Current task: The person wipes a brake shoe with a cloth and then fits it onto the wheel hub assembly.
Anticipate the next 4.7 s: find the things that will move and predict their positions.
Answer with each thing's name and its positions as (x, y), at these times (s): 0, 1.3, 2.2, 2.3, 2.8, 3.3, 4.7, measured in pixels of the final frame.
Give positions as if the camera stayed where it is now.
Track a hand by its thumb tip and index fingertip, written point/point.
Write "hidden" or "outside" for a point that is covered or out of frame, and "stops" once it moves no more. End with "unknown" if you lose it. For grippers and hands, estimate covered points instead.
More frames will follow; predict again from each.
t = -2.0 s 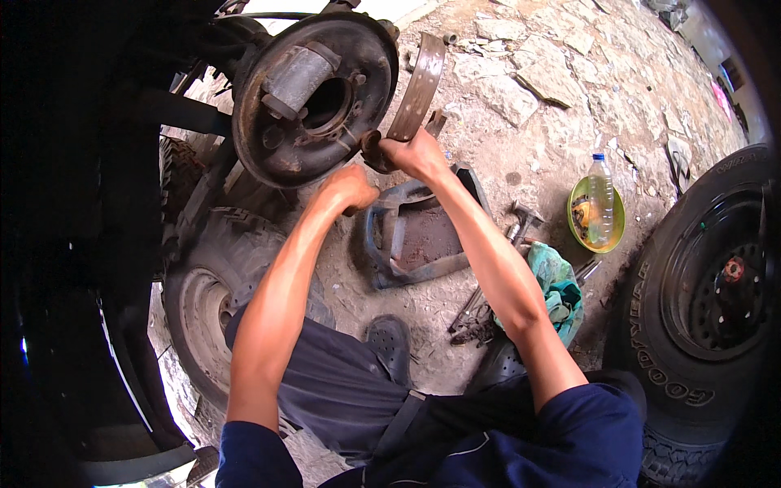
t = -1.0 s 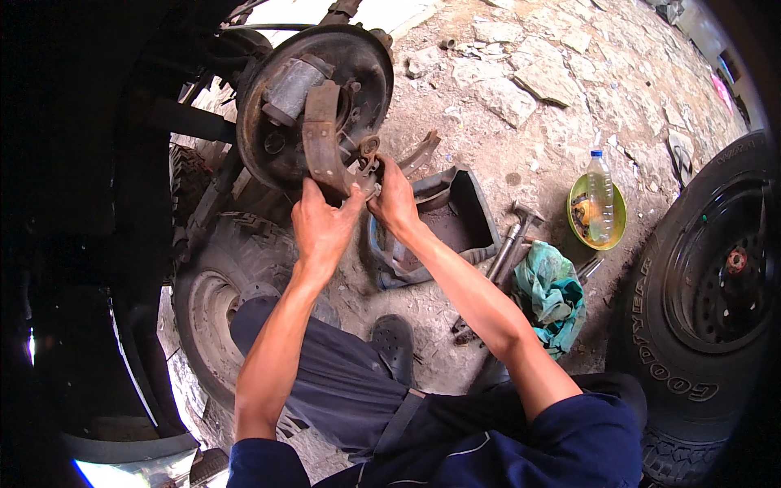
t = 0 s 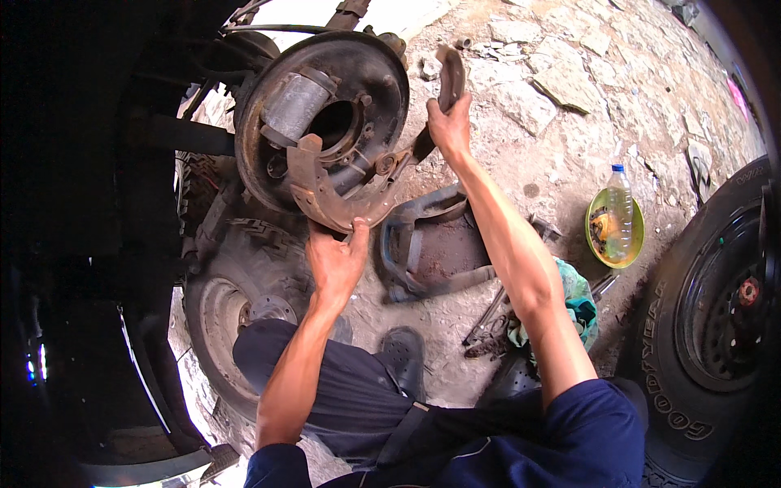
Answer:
curved rusty brake shoe: (327, 205) (325, 218) (314, 229) (314, 227) (316, 227) (310, 225) (327, 190)
curved rusty brake shoe: (448, 98) (391, 69) (389, 64) (387, 64) (387, 63) (386, 68) (398, 62)
left hand: (360, 224)/(336, 209) (356, 221)/(345, 214) (344, 232)/(339, 228) (344, 232)/(341, 228) (342, 227)/(343, 231) (340, 229)/(343, 234) (340, 206)/(335, 214)
right hand: (431, 101)/(453, 97) (393, 58)/(394, 42) (389, 65)/(388, 46) (390, 64)/(390, 45) (389, 63)/(390, 46) (389, 71)/(398, 42) (397, 73)/(411, 47)

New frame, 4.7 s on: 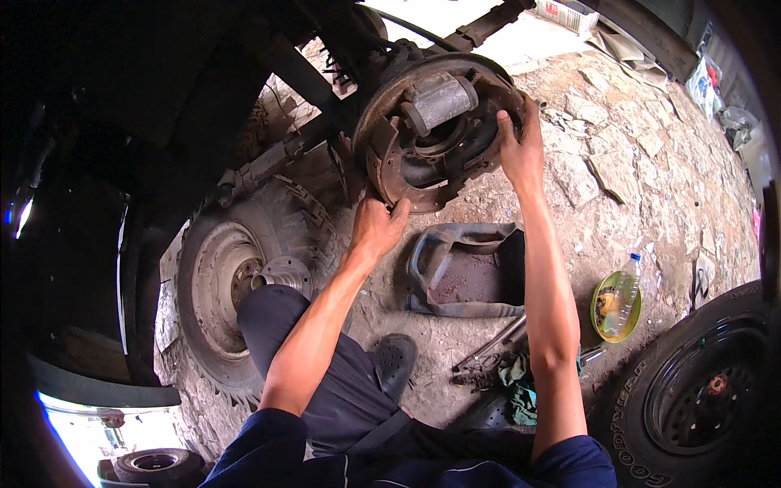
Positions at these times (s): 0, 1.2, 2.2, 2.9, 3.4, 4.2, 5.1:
curved rusty brake shoe: (397, 183) (378, 182) (383, 183) (380, 181) (379, 181) (383, 172) (389, 174)
curved rusty brake shoe: (505, 102) (495, 101) (500, 106) (498, 106) (494, 104) (481, 94) (501, 106)
left hand: (405, 202)/(393, 208) (392, 192)/(371, 212) (395, 193)/(373, 212) (393, 192)/(368, 211) (394, 193)/(371, 210) (397, 191)/(382, 199) (398, 190)/(383, 197)
right hand: (502, 111)/(519, 95) (496, 102)/(509, 82) (504, 106)/(511, 96) (503, 102)/(510, 93) (498, 101)/(509, 90) (433, 114)/(489, 69) (502, 93)/(502, 81)

